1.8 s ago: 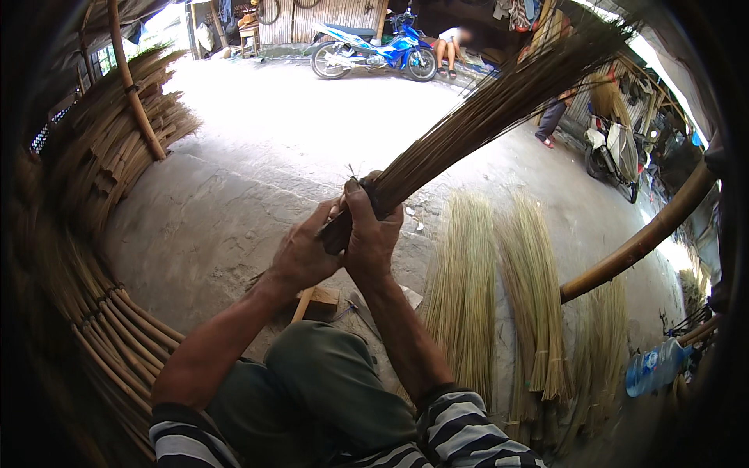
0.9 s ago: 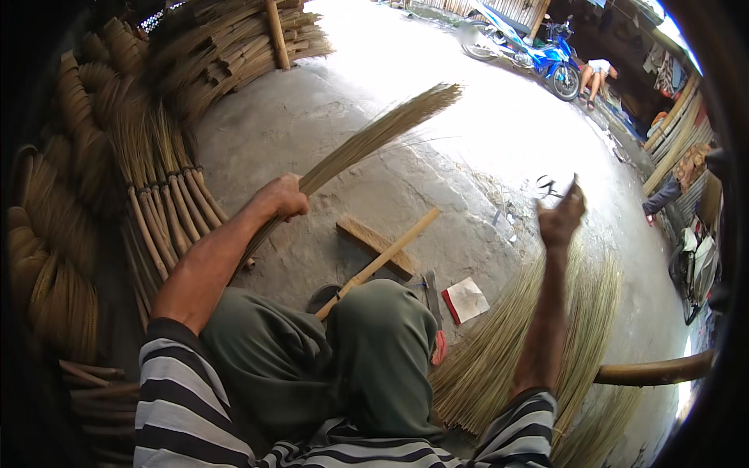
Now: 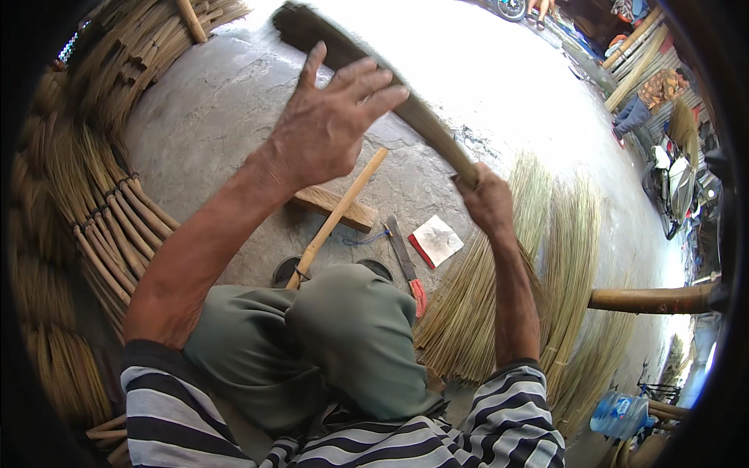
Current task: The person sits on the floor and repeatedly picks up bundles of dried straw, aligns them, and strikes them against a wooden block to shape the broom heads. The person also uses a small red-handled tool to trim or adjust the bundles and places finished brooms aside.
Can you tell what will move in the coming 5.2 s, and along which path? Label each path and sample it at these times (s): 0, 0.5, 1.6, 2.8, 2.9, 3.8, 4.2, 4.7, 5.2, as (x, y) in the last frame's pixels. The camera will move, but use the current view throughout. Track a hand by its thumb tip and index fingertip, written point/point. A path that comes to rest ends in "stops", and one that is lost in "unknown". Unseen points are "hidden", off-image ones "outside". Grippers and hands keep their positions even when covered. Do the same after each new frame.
brown straw bundle: (451, 152) (497, 218) (364, 115) (147, 163) (155, 145) (566, 260) (570, 301) (556, 294) (556, 294)
left hand: (352, 116)/(398, 89) (333, 135)/(353, 99) (337, 125)/(351, 111) (166, 148)/(172, 154) (161, 120)/(165, 139) (450, 173)/(429, 143) (301, 191)/(295, 186) (300, 199)/(296, 184) (304, 196)/(301, 180)
right hand: (455, 179)/(466, 183) (505, 221)/(506, 224) (397, 120)/(398, 106) (357, 226)/(365, 177) (298, 222)/(314, 140) (510, 266)/(513, 254) (531, 310)/(541, 308) (522, 320)/(540, 317) (556, 353)/(566, 351)

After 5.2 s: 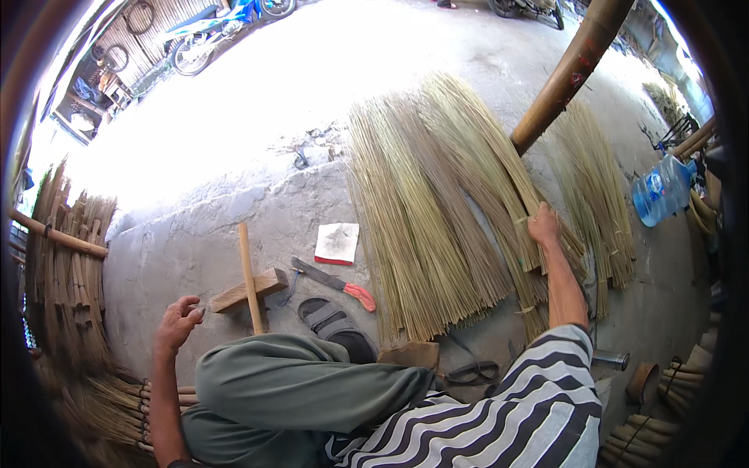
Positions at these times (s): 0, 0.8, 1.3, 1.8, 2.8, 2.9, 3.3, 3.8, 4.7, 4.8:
golden straw bundle: (509, 175) (267, 144) (152, 266) (163, 216) (191, 251) (162, 286) (145, 305) (268, 277) (399, 171) (401, 166)
left hand: (201, 311)/(198, 301) (210, 225)/(224, 211) (111, 233)/(114, 232) (158, 214)/(172, 201) (162, 323)/(158, 315) (157, 335)/(151, 326) (162, 342)/(158, 336) (208, 323)/(208, 306) (177, 276)/(169, 247) (181, 275)/(173, 245)
right hand: (532, 218)/(542, 206) (298, 246)/(304, 190) (272, 319)/(259, 279) (204, 283)/(204, 254) (482, 76)/(509, 75) (499, 81)/(544, 75) (225, 110)/(231, 51) (269, 284)/(264, 275) (366, 179)/(371, 179) (367, 172)/(372, 171)

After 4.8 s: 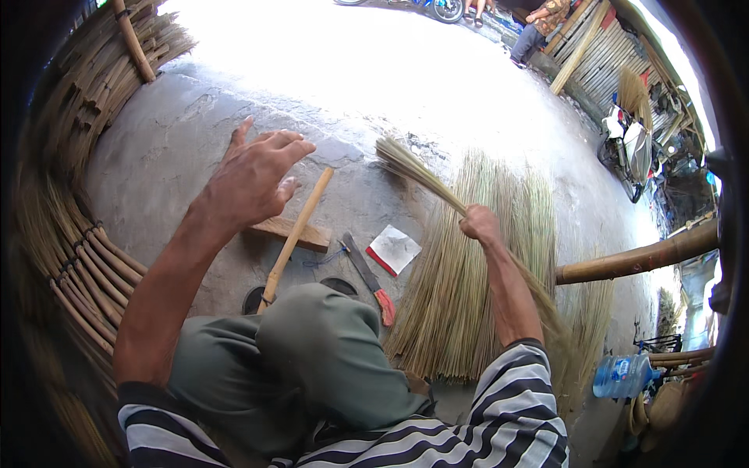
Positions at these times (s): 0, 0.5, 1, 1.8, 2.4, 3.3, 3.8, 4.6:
golden straw bundle: (486, 232) (477, 207) (367, 206) (107, 203) (111, 239) (95, 211) (273, 132) (502, 286)
left hand: (289, 182)/(307, 147) (362, 196)/(391, 140) (281, 202)/(290, 198) (82, 183)/(81, 180) (143, 231)/(143, 227) (130, 198)/(127, 193) (318, 75)/(316, 64) (266, 223)/(260, 202)
right hand: (469, 219)/(471, 221) (466, 202)/(475, 202) (406, 197)/(416, 202) (485, 319)/(487, 321) (461, 329)/(464, 323) (427, 264)/(434, 242) (319, 201)/(335, 167) (474, 308)/(487, 309)

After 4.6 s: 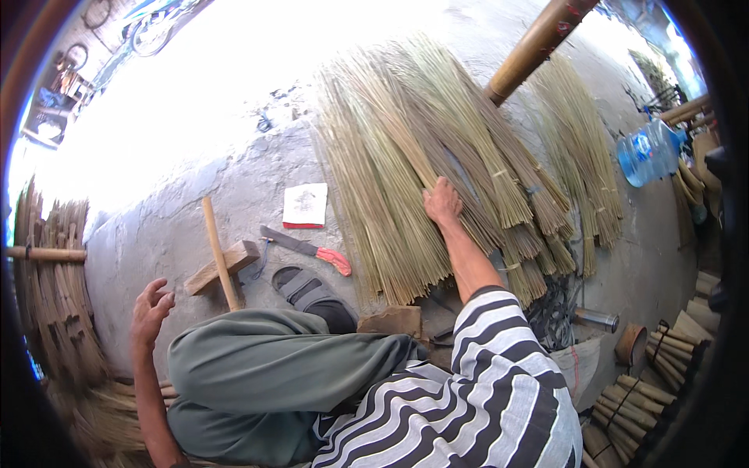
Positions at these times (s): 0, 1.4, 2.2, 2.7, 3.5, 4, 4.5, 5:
golden straw bundle: (415, 158) (310, 201) stops
pale green straw bundle: (474, 138) (419, 106) (73, 269) (65, 261) (184, 198) (112, 309) (110, 309) (180, 258)
left hand: (170, 296)/(165, 282) (141, 258)/(150, 241) (88, 229)/(93, 224) (72, 229)/(87, 224) (164, 257)/(162, 241) (138, 330)/(132, 325) (135, 325)/(129, 316) (170, 293)/(167, 279)
right hand: (425, 193)/(441, 183) (424, 159)/(414, 157) (220, 287)/(200, 243) (167, 284)/(161, 248) (250, 67)/(259, 78) (385, 269)/(393, 259) (241, 95)/(273, 52) (198, 239)/(192, 231)

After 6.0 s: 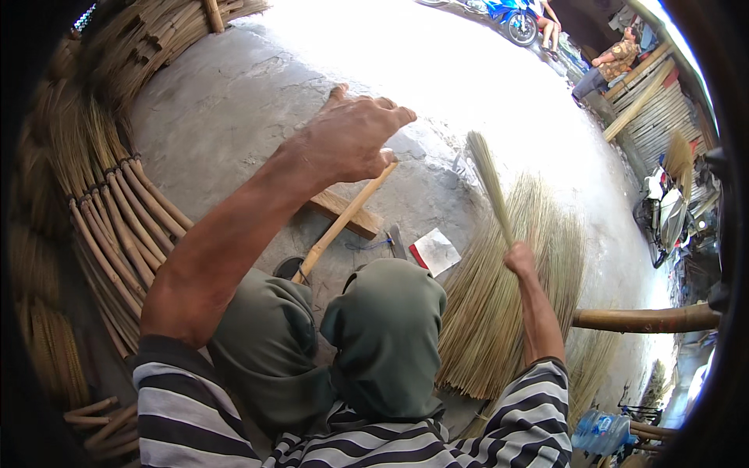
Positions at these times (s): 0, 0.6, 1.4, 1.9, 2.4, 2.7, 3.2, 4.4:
pale green straw bundle: (516, 252) (545, 203) (184, 106) (186, 175) (319, 96) (482, 184) (495, 302) (500, 283)
left hand: (386, 156)/(403, 115) (449, 173)/(474, 123) (195, 103)/(199, 100) (212, 170)/(210, 159) (365, 24)/(377, 15) (479, 147)/(453, 109) (362, 170)/(353, 153) (347, 182)/(338, 167)
right hand: (516, 249)/(516, 251) (546, 209)/(550, 205) (506, 210)/(496, 179) (454, 256)/(454, 230) (357, 192)/(387, 135) (467, 239)/(476, 223) (479, 317)/(490, 315) (524, 383)/(522, 382)

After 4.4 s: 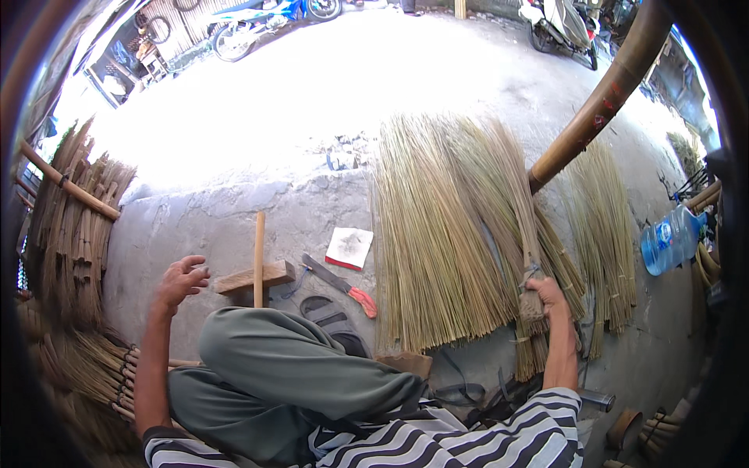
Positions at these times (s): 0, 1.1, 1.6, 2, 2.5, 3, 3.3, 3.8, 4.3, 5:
dark brown straw bundle: (523, 222) (141, 209) (136, 218) (145, 210) (244, 141) (182, 233) (169, 259) (161, 248) (172, 245) (175, 241)
left hand: (204, 269)/(203, 262) (177, 193)/(179, 187) (166, 194)/(166, 193) (174, 193)/(178, 185) (254, 244)/(242, 204) (180, 268)/(179, 258) (168, 299)/(166, 284) (183, 287)/(181, 282) (194, 286)/(192, 279) (187, 293)/(183, 289)
right hand: (528, 281)/(527, 281) (266, 287)/(259, 246) (236, 281)/(233, 243) (225, 271)/(225, 238) (223, 187)/(233, 175) (407, 116)/(416, 118) (461, 83)/(466, 106) (240, 190)/(247, 167) (270, 190)/(266, 201) (286, 174)/(280, 153)

